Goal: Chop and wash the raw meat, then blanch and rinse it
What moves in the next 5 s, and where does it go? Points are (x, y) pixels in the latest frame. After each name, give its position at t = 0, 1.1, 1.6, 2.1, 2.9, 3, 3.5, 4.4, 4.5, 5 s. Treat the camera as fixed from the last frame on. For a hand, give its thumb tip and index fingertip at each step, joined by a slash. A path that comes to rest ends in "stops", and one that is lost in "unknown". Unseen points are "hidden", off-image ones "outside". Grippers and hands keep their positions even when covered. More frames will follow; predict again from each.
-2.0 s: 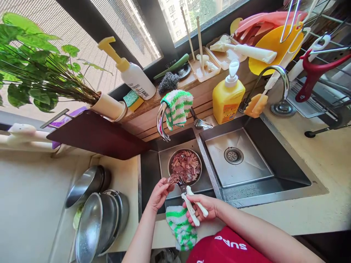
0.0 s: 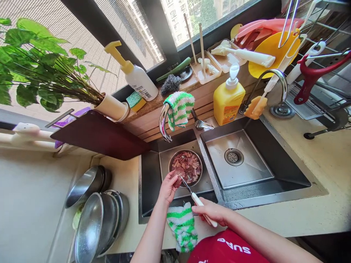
white-handled kitchen scissors: (196, 198) (195, 189) (199, 192) (199, 195) (192, 186) (195, 184) (211, 189) (205, 194) (203, 194) (202, 193)
strip of raw meat: (178, 175) (181, 182) (178, 174) (181, 177) (178, 175) (176, 175) hidden hidden hidden hidden
left hand: (178, 176)/(175, 172) (184, 182)/(181, 179) (176, 175)/(173, 169) (185, 177)/(179, 174) (180, 175)/(176, 173) (177, 171)/(175, 170) (194, 175)/(190, 165) (180, 169)/(179, 169) stops
right hand: (191, 209)/(195, 207) (190, 197)/(197, 199) (194, 202)/(200, 201) (195, 208)/(197, 202) (190, 193)/(194, 196) (191, 191)/(195, 194) (204, 196)/(210, 198) (199, 204)/(204, 203) (198, 206)/(203, 204) (197, 204)/(201, 202)

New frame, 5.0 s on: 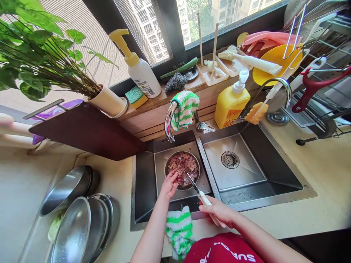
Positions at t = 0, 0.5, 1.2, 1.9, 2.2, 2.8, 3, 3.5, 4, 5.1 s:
white-handled kitchen scissors: (202, 197) (201, 196) (197, 193) (195, 187) (215, 195) (208, 193) (207, 193) (191, 173) (183, 161) (184, 159)
left hand: (180, 172)/(177, 169) (181, 173)/(177, 172) (184, 176)/(181, 175) (176, 177)/(175, 176) (187, 175)/(188, 169) (178, 171)/(180, 172) (178, 173)/(177, 169) (193, 166)/(196, 166) (181, 151)/(186, 152) (174, 144)/(183, 145)
right hand: (198, 208)/(201, 206) (197, 209)/(199, 206) (191, 204)/(194, 200) (191, 196)/(195, 197) (208, 201)/(213, 203) (205, 202)/(208, 203) (204, 202)/(207, 203) (196, 182)/(198, 162) (213, 131)/(212, 130) (170, 145)/(169, 148)

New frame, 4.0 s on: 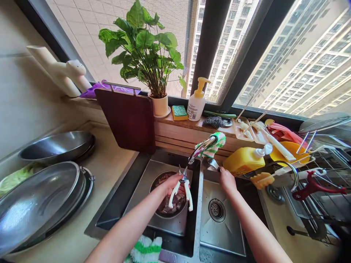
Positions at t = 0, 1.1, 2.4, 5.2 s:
white-handled kitchen scissors: (183, 185) (184, 183) (173, 186) hidden
left hand: (187, 174)/(188, 178) (181, 163)/(188, 169) (174, 172)/(178, 181) (163, 185)/(168, 188)
right hand: (220, 172)/(219, 171) (180, 163)/(178, 165) (181, 201)/(181, 197) (174, 183)/(167, 191)

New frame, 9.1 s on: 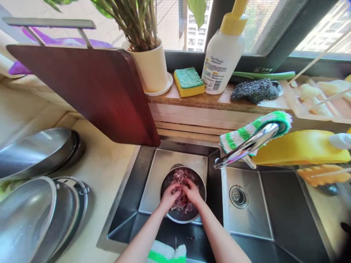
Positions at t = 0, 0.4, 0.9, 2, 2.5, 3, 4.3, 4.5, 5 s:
small steel bowl: (183, 195) (183, 195) (178, 197) (179, 194) (178, 192) (176, 191) (172, 192) stops
left hand: (180, 191)/(181, 187) (183, 206)/(187, 195) (165, 200)/(165, 189) (180, 201)/(179, 182) (183, 196)/(177, 176) (182, 192)/(177, 174) unknown
right hand: (182, 186)/(182, 180) (198, 191)/(196, 185) unknown

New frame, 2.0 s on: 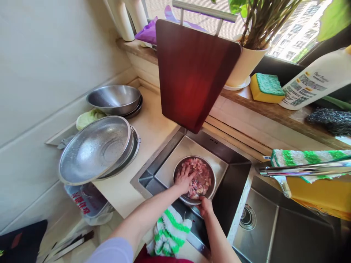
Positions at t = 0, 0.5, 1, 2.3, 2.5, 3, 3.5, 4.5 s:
small steel bowl: (194, 180) (194, 179) (193, 177) (191, 176) (191, 176) (190, 175) (189, 174) hidden
left hand: (192, 186)/(196, 172) (196, 184)/(197, 166) (196, 181)/(197, 165) unknown
right hand: (197, 195)/(199, 192) (200, 195)/(202, 189) (200, 195)/(203, 186) (200, 191)/(203, 183) (200, 190)/(203, 183) (199, 189)/(202, 182) (197, 187)/(202, 179) unknown

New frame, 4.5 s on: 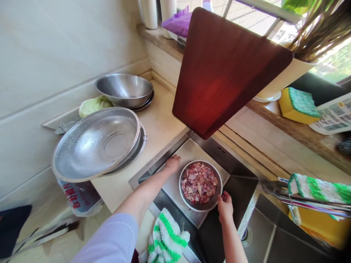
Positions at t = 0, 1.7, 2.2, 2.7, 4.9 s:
small steel bowl: hidden (208, 181) (208, 181) (208, 181) (227, 204)
pile of chopped raw meat: (199, 183) (202, 183) (205, 177) (200, 176) (239, 225)
left hand: (179, 163)/(181, 161) (200, 178)/(198, 172) (194, 183)/(197, 176) (199, 173)/(195, 170) unknown

